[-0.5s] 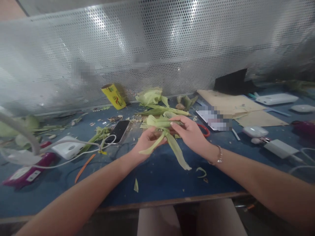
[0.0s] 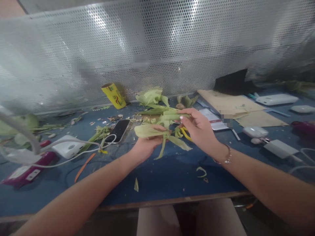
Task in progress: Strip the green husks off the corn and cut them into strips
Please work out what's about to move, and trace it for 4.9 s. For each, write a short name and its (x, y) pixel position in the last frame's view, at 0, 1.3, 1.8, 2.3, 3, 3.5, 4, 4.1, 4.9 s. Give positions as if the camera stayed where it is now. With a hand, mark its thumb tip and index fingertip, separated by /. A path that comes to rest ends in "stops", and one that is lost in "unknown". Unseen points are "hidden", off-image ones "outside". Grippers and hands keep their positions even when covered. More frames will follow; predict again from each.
left hand: (168, 138)/(164, 131) (167, 134)/(164, 132) (154, 146)/(168, 128) (171, 139)/(170, 130) unknown
right hand: (181, 117)/(177, 114) (179, 119)/(175, 117) (173, 122)/(173, 123) (167, 132)/(164, 132) (178, 117)/(179, 118) (172, 129)/(167, 126) (173, 133)/(161, 125) (173, 133)/(160, 127) (175, 130)/(163, 122)

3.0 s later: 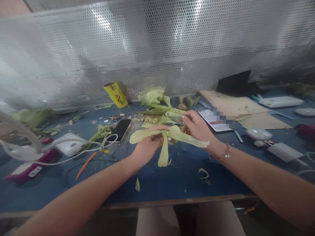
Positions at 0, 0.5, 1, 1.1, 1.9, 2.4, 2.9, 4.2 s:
green corn husk bundle with loose leaves: (165, 133) (165, 132) (165, 133) (165, 133) (166, 131) (167, 133) (166, 131) (168, 139)
right hand: (181, 117)/(181, 118) (174, 130)/(169, 127) (175, 133)/(164, 125) (175, 133)/(162, 127) (178, 130)/(165, 122) (177, 131)/(167, 124) (182, 124)/(173, 119) (173, 132)/(169, 131)

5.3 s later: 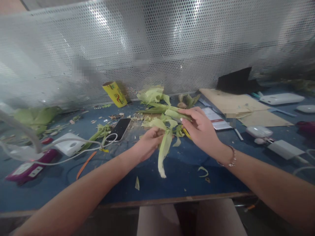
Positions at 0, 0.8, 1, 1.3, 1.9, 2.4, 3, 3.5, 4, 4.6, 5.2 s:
green corn husk bundle with loose leaves: (166, 130) (164, 132) (164, 132) (164, 132) (164, 133) (161, 131) (163, 134) (164, 132) (163, 133) (162, 133) (161, 142)
left hand: (171, 135)/(170, 131) (172, 136)/(170, 131) (173, 136)/(170, 133) (171, 137)/(170, 129) (173, 141)/(170, 130) (169, 133)/(167, 131) (174, 144)/(170, 141) (170, 131)/(168, 133) (165, 128)/(165, 134) (168, 135)/(165, 135) (168, 149)/(163, 144)
right hand: (182, 119)/(176, 114) (175, 130)/(162, 128) (175, 129)/(163, 127) (173, 129)/(165, 126) (171, 130)/(172, 130) (167, 136)/(169, 133) (166, 136)/(167, 137) (169, 130)/(167, 130) (168, 132)/(166, 134) (167, 136)/(167, 138) (173, 147)/(172, 150)

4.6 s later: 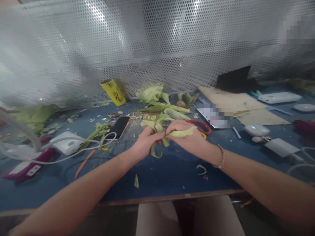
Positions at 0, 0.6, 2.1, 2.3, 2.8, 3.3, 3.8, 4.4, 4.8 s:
green corn husk bundle with loose leaves: (161, 131) (160, 141) (113, 109) (118, 111) (132, 114) (155, 128) (160, 140) (159, 134) (143, 117)
scissors with red and yellow handles: (198, 128) (198, 128) (199, 116) stops
left hand: (167, 133)/(164, 133) (167, 147)/(162, 142) (116, 102)/(108, 108) (120, 105)/(112, 110) (139, 111)/(130, 114) (158, 131)/(157, 128) (169, 148)/(170, 143) (168, 138)/(167, 139) (150, 115)/(146, 117)
right hand: (166, 134)/(166, 136) (172, 145)/(171, 148) (200, 118)/(204, 116) (202, 117)/(202, 117) (187, 130)/(189, 135) (174, 150)/(172, 154) (167, 151)/(166, 157) (173, 126)/(172, 131) (201, 95)/(198, 103)

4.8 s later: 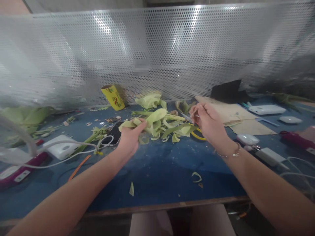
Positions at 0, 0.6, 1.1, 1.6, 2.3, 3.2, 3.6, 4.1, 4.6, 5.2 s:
green corn husk bundle with loose leaves: (142, 124) (164, 153) (145, 126) (148, 132) (159, 140) (159, 137) (157, 133) stops
left hand: (149, 122)/(145, 124) (168, 160)/(172, 163) (150, 130)/(148, 130) (155, 131)/(153, 133) (168, 148)/(167, 138) (163, 136)/(160, 133) (159, 130)/(156, 129) (161, 131)/(158, 130) (161, 133)/(160, 134) (161, 132)/(159, 133)
right hand: (196, 106)/(194, 113) (178, 123)/(180, 132) (202, 110)/(196, 116) (176, 140)/(174, 144) (168, 136)/(165, 140) (167, 137)/(168, 136) (163, 134)/(165, 139) (164, 134)/(163, 135) (164, 133)/(162, 134) (163, 137)/(160, 137)

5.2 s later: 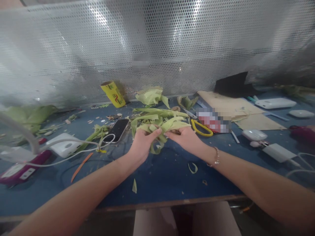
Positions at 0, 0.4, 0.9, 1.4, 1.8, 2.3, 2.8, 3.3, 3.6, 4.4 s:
right hand: (165, 134)/(162, 134) (164, 136)/(164, 140) (166, 131)/(168, 138) (167, 129)/(164, 136) (166, 132)/(163, 136) (170, 136)/(164, 141) (166, 133)/(163, 136) (167, 132)/(168, 137) (165, 138)/(169, 143) (162, 139)/(164, 137)

